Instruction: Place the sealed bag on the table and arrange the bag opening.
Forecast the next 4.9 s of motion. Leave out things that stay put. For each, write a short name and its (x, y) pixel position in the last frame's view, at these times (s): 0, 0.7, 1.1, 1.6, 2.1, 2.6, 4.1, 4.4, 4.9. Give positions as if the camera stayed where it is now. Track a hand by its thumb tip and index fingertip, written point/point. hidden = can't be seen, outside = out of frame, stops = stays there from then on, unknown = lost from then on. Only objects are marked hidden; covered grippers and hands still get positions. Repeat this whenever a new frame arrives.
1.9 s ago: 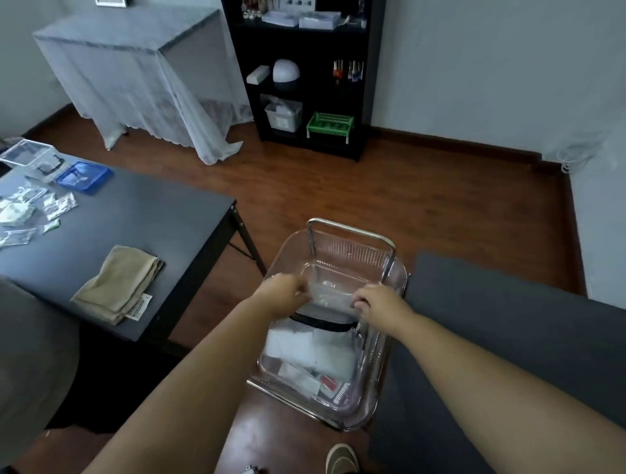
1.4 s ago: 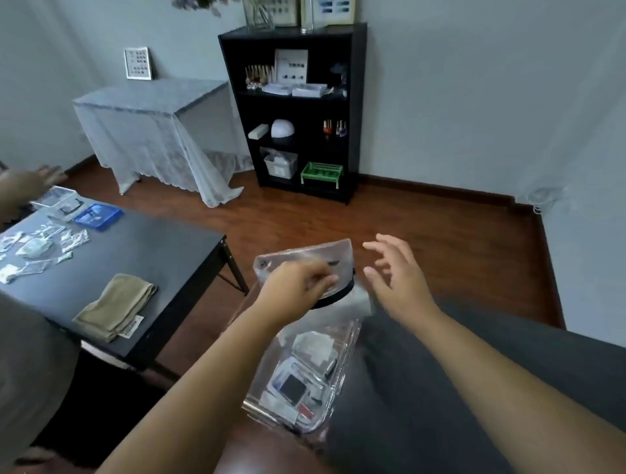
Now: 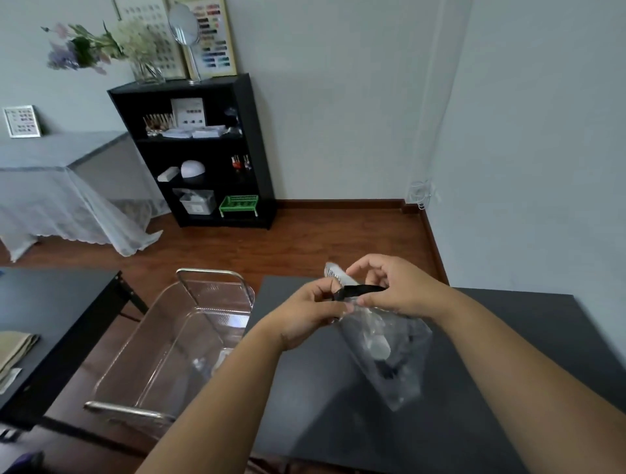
transparent zip bag with black seal and white pads: (383, 344) (375, 342) (372, 326) (372, 332) (352, 336) (351, 348) (351, 345) (348, 342) (360, 336)
left hand: (350, 313)/(341, 302) (340, 294)/(343, 289) (342, 293)/(341, 283) (339, 300)/(352, 289) (332, 289)/(341, 286) (333, 287)/(341, 280) (324, 298)/(330, 293) (334, 296)/(336, 293) (340, 286)/(340, 283)
right hand: (356, 303)/(347, 275) (352, 297)/(359, 291) (363, 297)/(370, 290) (375, 299)/(380, 292) (365, 315)/(368, 309) (349, 297)/(356, 294) (352, 300)/(352, 298) (346, 302)/(346, 294) (348, 293)/(352, 290)

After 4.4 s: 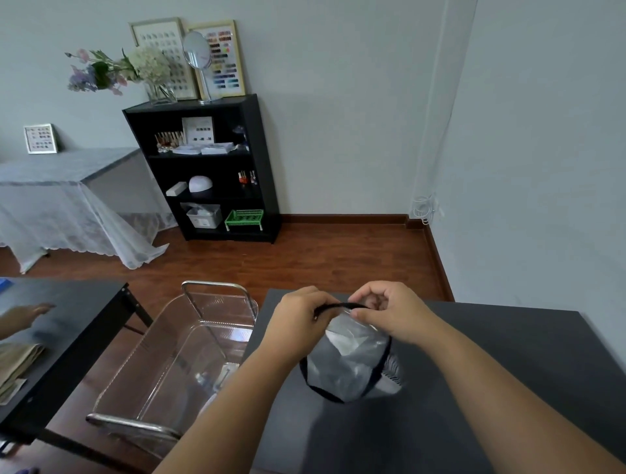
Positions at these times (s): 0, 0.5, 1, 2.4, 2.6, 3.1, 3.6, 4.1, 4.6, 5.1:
transparent zip bag with black seal and white pads: (350, 354) (362, 348) (352, 338) (364, 333) (353, 331) (352, 342) (362, 336) (363, 333) (384, 345) (376, 346)
left hand: (337, 308)/(339, 305) (343, 297)/(343, 295) (328, 300)/(324, 306) (366, 305)/(358, 322) (356, 287)/(346, 304) (366, 318)/(372, 315) (316, 334)/(315, 327) (349, 309)/(335, 274) (328, 327)/(330, 330) (341, 290)/(341, 290)
right hand: (349, 314)/(349, 306) (351, 305)/(355, 302) (358, 299)/(379, 305) (383, 330)/(378, 319) (377, 335)/(376, 329) (366, 313)/(359, 302) (398, 310)/(398, 294) (366, 305)/(361, 282) (381, 275)/(382, 274) (356, 300)/(354, 292)

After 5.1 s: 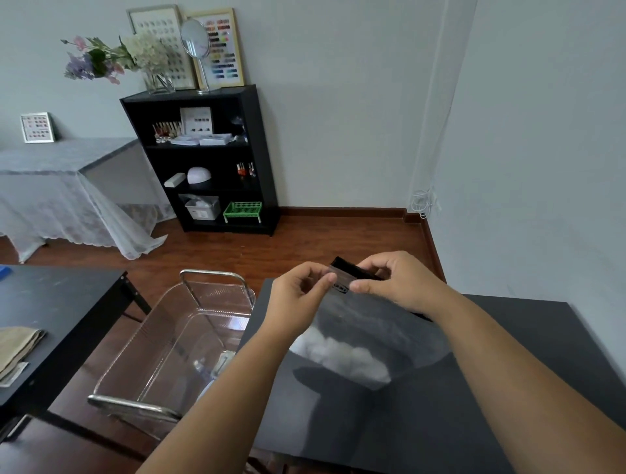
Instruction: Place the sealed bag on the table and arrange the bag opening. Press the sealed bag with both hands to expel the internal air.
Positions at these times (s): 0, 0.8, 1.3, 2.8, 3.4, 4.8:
transparent zip bag with black seal and white pads: (367, 330) (356, 316) (363, 311) (341, 343) (342, 340) (352, 323)
left hand: (334, 277)/(334, 277) (289, 268)/(283, 280) (312, 281)/(305, 290) (337, 309)/(335, 306) (333, 315)/(332, 310) (325, 294)/(318, 291)
right hand: (348, 286)/(347, 278) (423, 269)/(420, 269) (415, 268)/(414, 272) (353, 314)/(358, 315) (350, 314)/(352, 312) (355, 291)/(359, 292)

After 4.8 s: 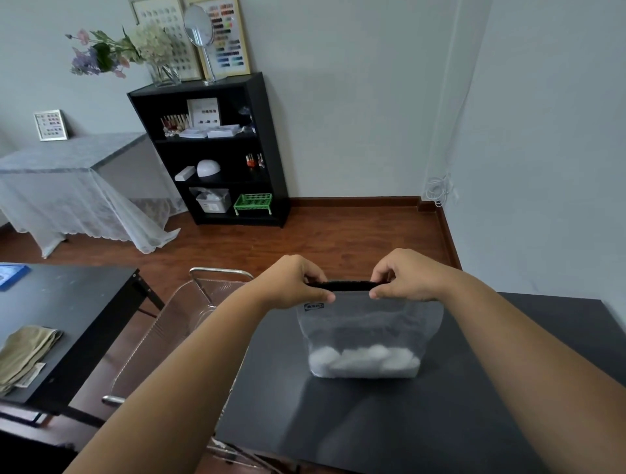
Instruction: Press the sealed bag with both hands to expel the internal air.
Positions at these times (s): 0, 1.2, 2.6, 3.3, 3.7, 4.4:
transparent zip bag with black seal and white pads: (366, 329) (361, 322) (351, 321) (356, 321) (358, 321) (361, 326)
left hand: (336, 298)/(329, 295) (326, 293)/(320, 294) (341, 289)/(338, 286) (353, 291)/(352, 288) (357, 289)/(354, 286) (371, 295)/(367, 295)
right hand: (369, 295)/(372, 296) (337, 289)/(340, 292) (400, 293)/(422, 298) (403, 289)/(417, 299) (398, 287)/(402, 291) (383, 301)/(389, 305)

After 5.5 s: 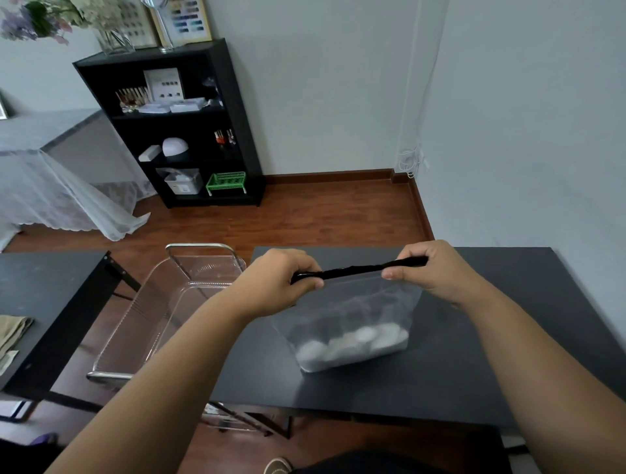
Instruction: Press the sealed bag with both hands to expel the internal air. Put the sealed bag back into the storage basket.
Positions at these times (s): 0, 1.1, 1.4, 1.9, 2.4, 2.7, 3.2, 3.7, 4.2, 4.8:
transparent zip bag with black seal and white pads: (350, 315) (364, 313) (360, 314) (360, 316) (360, 317) (361, 317) (360, 317) (361, 323) stops
left hand: (322, 283)/(317, 283) (320, 267)/(304, 247) (350, 303)/(341, 283) (356, 311)/(352, 285) (356, 313)/(352, 289) (357, 313)/(353, 290) (350, 294)/(343, 275) (353, 298)/(350, 279) (355, 303)/(344, 279) (354, 294)/(351, 279)
right hand: (382, 274)/(390, 275) (412, 257)/(426, 248) (369, 309)/(376, 283) (365, 313)/(367, 286) (365, 315)/(366, 289) (364, 316)/(364, 290) (365, 294)/(369, 271) (365, 299)/(369, 275) (369, 298)/(370, 279) (364, 297)/(365, 280)

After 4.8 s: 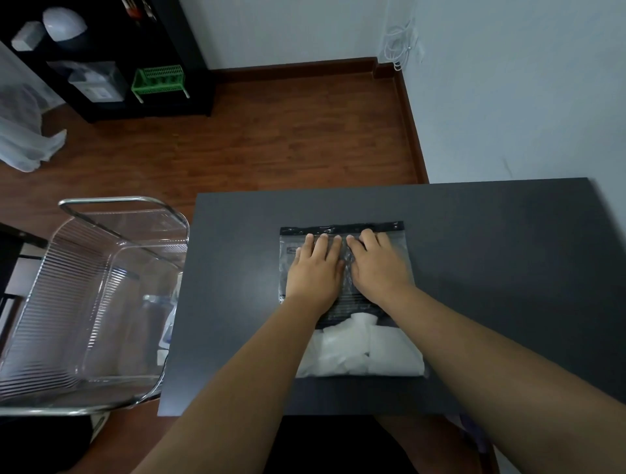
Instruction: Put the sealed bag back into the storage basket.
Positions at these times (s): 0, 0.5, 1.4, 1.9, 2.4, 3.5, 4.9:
transparent zip bag with black seal and white pads: (349, 296) (350, 297) (351, 297) (347, 296) (350, 295) (340, 294) (145, 312)
left hand: (340, 258)/(334, 235) (338, 257)/(333, 231) (311, 235)/(303, 233) (339, 235)/(321, 231) (338, 233)/(314, 224) (269, 284)/(252, 271) (51, 326)/(63, 330)
right hand: (353, 260)/(352, 235) (354, 250)/(348, 231) (386, 235)/(383, 233) (349, 233)/(370, 227) (351, 234)/(377, 215) (402, 283)/(407, 268) (166, 331)/(192, 302)

